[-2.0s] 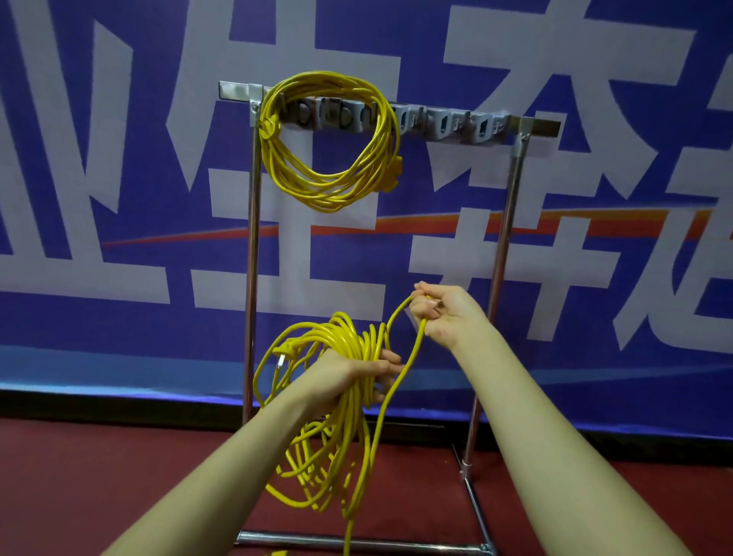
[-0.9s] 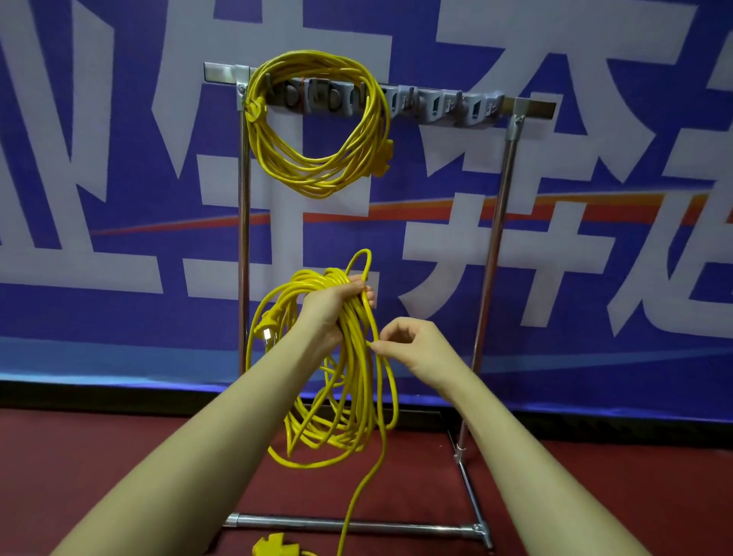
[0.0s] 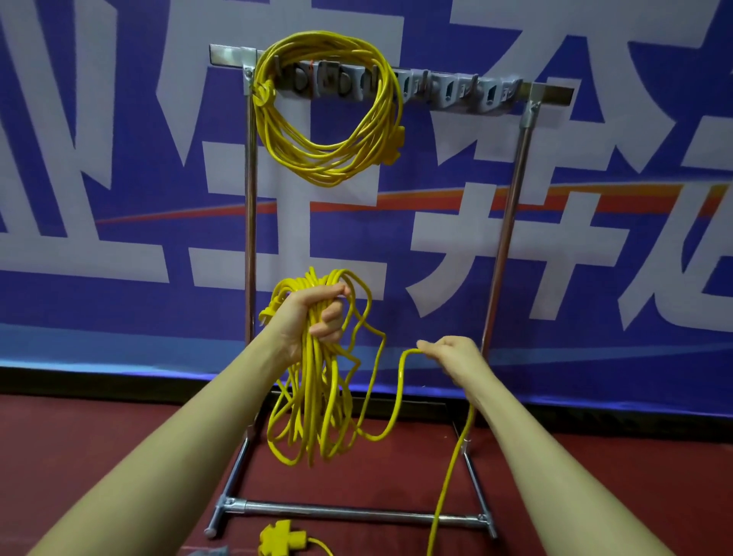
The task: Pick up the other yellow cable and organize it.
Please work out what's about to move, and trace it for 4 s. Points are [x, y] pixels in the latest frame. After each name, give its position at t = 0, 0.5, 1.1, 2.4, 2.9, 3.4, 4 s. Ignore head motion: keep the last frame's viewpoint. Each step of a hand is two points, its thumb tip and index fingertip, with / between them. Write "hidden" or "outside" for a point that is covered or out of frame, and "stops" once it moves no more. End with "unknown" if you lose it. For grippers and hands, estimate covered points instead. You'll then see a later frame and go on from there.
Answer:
yellow extension cable: [315, 367] [323, 360] [305, 366] [308, 351] [307, 369] [310, 379] [310, 384]
left hand: [352, 289]/[353, 295] [348, 271]/[355, 278] [337, 271]/[345, 277] [332, 259]/[333, 267] [340, 284]/[342, 290] [347, 296]/[347, 304] [350, 302]/[352, 314]
right hand: [416, 341]/[428, 357] [352, 354]/[361, 366] [397, 370]/[391, 382] [386, 402]/[393, 446] [399, 408]/[400, 424] [428, 385]/[417, 396] [412, 397]/[417, 409]

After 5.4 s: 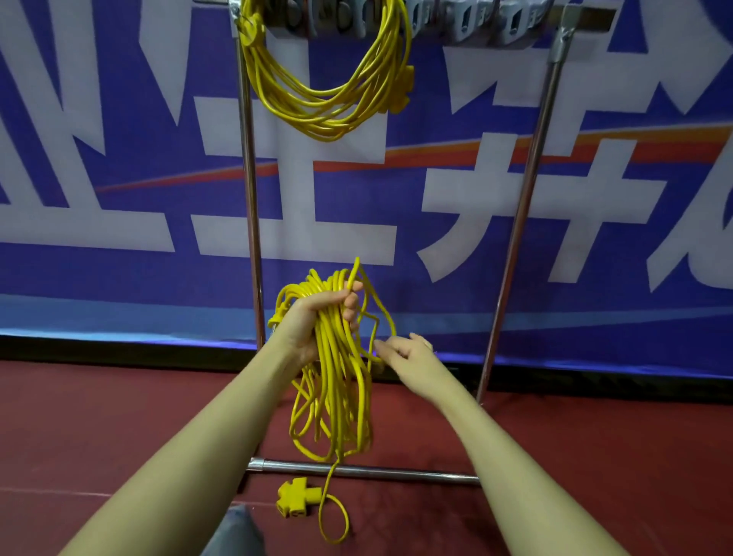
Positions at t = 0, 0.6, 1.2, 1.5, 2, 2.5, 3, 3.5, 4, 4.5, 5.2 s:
yellow extension cable: [332, 365] [333, 359] [319, 378] [332, 381] [335, 351] [337, 344] [339, 332] [319, 364] [363, 399] [375, 386] [329, 370]
left hand: [354, 291]/[368, 288] [348, 276]/[351, 263] [349, 303]/[361, 291] [372, 330]/[385, 323] [360, 279]/[370, 268] [353, 257]/[363, 257] [352, 240]/[354, 246] [370, 314]/[361, 331] [404, 364]/[412, 355] [403, 320]/[410, 310] [367, 303]/[375, 309]
right hand: [372, 343]/[384, 369] [364, 335]/[357, 336] [405, 277]/[388, 286] [410, 259]/[400, 255] [376, 330]/[372, 335] [371, 313]/[362, 323] [392, 369]/[392, 378] [428, 320]/[427, 318] [451, 255]/[432, 264] [435, 303]/[433, 308] [434, 295]/[425, 307]

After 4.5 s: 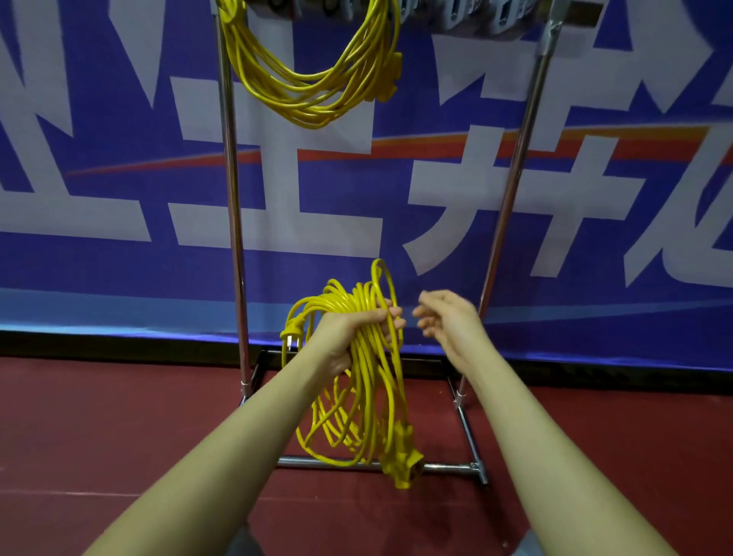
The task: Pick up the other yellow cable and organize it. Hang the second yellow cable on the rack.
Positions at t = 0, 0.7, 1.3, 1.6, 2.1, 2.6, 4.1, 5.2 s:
yellow extension cable: [360, 381] [313, 365] [349, 387] [368, 390] [347, 372] [345, 362] [397, 339] [381, 357]
left hand: [388, 313]/[396, 304] [352, 296]/[360, 302] [387, 344]/[401, 335] [399, 334]/[420, 338] [379, 316]/[379, 315] [364, 310]/[370, 306] [382, 276]/[383, 241] [397, 244]/[387, 226]
right hand: [420, 296]/[418, 301] [419, 288]/[410, 300] [417, 271]/[404, 263] [422, 270]/[419, 272] [387, 316]/[395, 289] [400, 297]/[403, 296] [407, 270]/[409, 254] [443, 282]/[438, 251]

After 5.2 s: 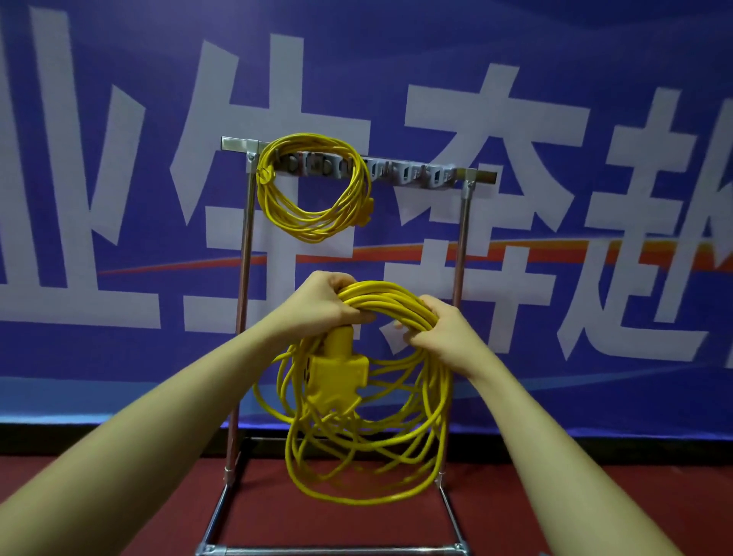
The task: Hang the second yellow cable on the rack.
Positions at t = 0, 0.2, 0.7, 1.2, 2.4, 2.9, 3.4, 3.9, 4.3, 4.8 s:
yellow extension cable: [366, 387] [368, 388] [393, 318] [414, 186] [435, 171] [431, 175] [433, 170] [432, 176] [431, 180] [437, 174]
left hand: [374, 314]/[368, 304] [365, 319]/[364, 307] [381, 280]/[380, 269] [400, 166]/[397, 149] [426, 160]/[425, 158] [410, 160]/[399, 166] [413, 157]/[402, 170] [409, 161]/[398, 169] [413, 179]/[401, 173] [421, 170]/[413, 163]
right hand: [403, 338]/[399, 320] [405, 333]/[403, 320] [413, 287]/[410, 276] [433, 171]/[427, 161] [431, 160]/[425, 159] [429, 172]/[425, 168] [422, 159]/[418, 160] [422, 166]/[416, 166] [431, 169]/[428, 171] [436, 149]/[421, 155]

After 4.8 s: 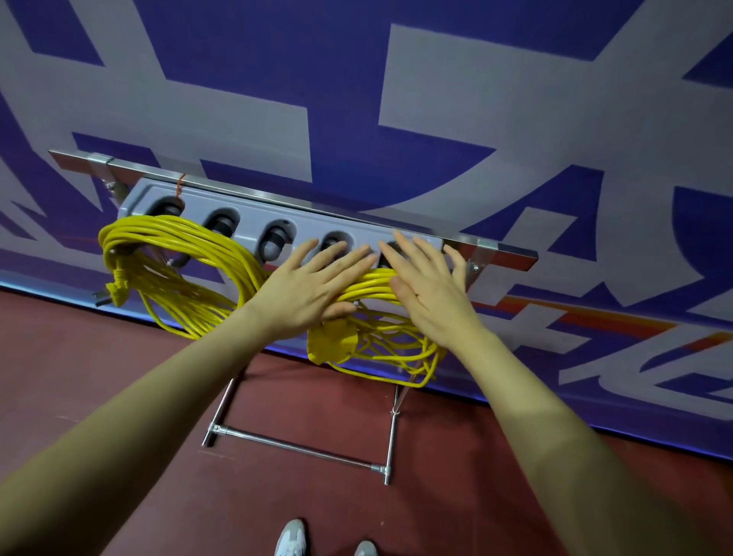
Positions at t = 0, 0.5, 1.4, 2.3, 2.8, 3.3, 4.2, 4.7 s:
left hand: [357, 299]/[364, 250] [373, 295]/[384, 254] [369, 293]/[386, 253] [358, 278]/[359, 261] [356, 279]/[360, 252] [339, 275]/[351, 243] [365, 267]/[362, 251] [338, 264]/[342, 252]
right hand: [388, 274]/[380, 240] [415, 289]/[413, 259] [391, 371]/[388, 339] [403, 326]/[438, 300] [427, 293]/[431, 287] [413, 271]/[415, 270] [428, 294]/[435, 267] [439, 293]/[439, 276]

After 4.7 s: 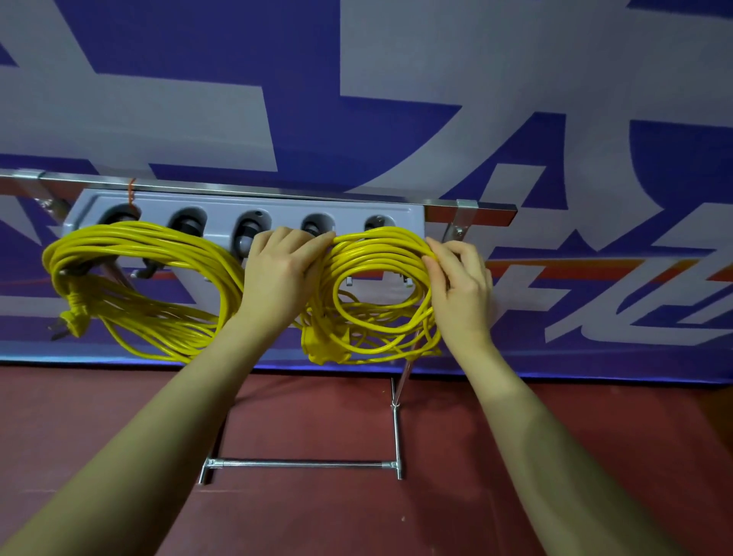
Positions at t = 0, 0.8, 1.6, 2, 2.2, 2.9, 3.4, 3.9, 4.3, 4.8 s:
yellow extension cable: [371, 296] [376, 296] [371, 288] [369, 292] [368, 291] [374, 289] [376, 284] [378, 292] [377, 286] [374, 281]
left hand: [323, 246]/[325, 235] [343, 265]/[329, 239] [396, 355]/[380, 303] [388, 336]/[392, 309] [382, 345]/[393, 309] [343, 348]/[299, 297] [321, 348]/[287, 294] [304, 344]/[312, 311] [330, 367]/[347, 347] [329, 375]/[334, 344]
right hand: [432, 258]/[428, 243] [437, 271]/[435, 241] [414, 270]/[426, 249] [411, 271]/[420, 258] [412, 271]/[418, 255] [411, 321]/[448, 292] [359, 359]/[363, 322] [384, 380]/[396, 382] [397, 369]/[405, 349] [393, 365]/[397, 340]

